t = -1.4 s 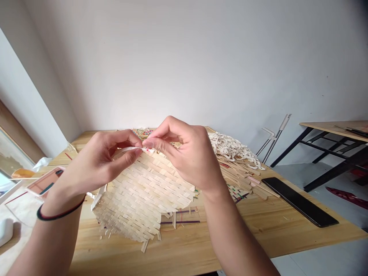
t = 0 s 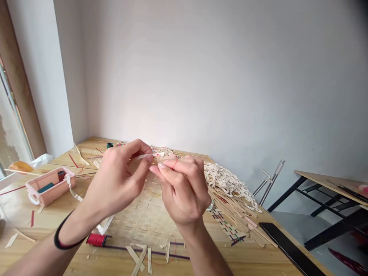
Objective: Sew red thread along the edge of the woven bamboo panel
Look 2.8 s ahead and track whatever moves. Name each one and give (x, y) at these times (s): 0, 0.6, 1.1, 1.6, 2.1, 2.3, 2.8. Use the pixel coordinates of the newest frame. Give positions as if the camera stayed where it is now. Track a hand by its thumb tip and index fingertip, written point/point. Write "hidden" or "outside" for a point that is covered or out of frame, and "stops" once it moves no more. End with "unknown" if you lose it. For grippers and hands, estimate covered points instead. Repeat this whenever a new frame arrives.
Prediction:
woven bamboo panel: (144, 209) (153, 198) (154, 195) (152, 183) (155, 184) (150, 194) (139, 196)
sewing needle with red thread: (153, 165) (154, 167) (157, 165) (157, 158) (157, 160) (155, 157) (167, 157)
left hand: (153, 157)/(150, 166) (156, 157)/(154, 166) (156, 163)/(158, 168) (147, 154)/(148, 157) (151, 159)/(156, 161) (148, 155)/(149, 159) (138, 153)/(134, 157)
right hand: (156, 164)/(156, 170) (160, 167)/(155, 167) (163, 164)/(159, 165) (160, 166)/(160, 163) (160, 162)/(157, 164) (158, 155)/(162, 162) (167, 154)/(170, 163)

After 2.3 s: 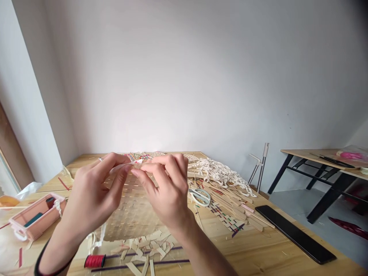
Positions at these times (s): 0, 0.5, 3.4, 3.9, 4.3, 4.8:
woven bamboo panel: (133, 205) (124, 210) hidden hidden hidden (86, 211)
sewing needle with red thread: (133, 168) (145, 165) (190, 182) (190, 206) (174, 154) (136, 159)
left hand: (127, 168)/(130, 170) (118, 167)/(116, 172) unknown
right hand: (136, 166)/(141, 171) (144, 163)/(149, 171) (188, 185)/(186, 187) (199, 209)/(191, 207) (177, 155)/(173, 157) (136, 162)/(136, 160)

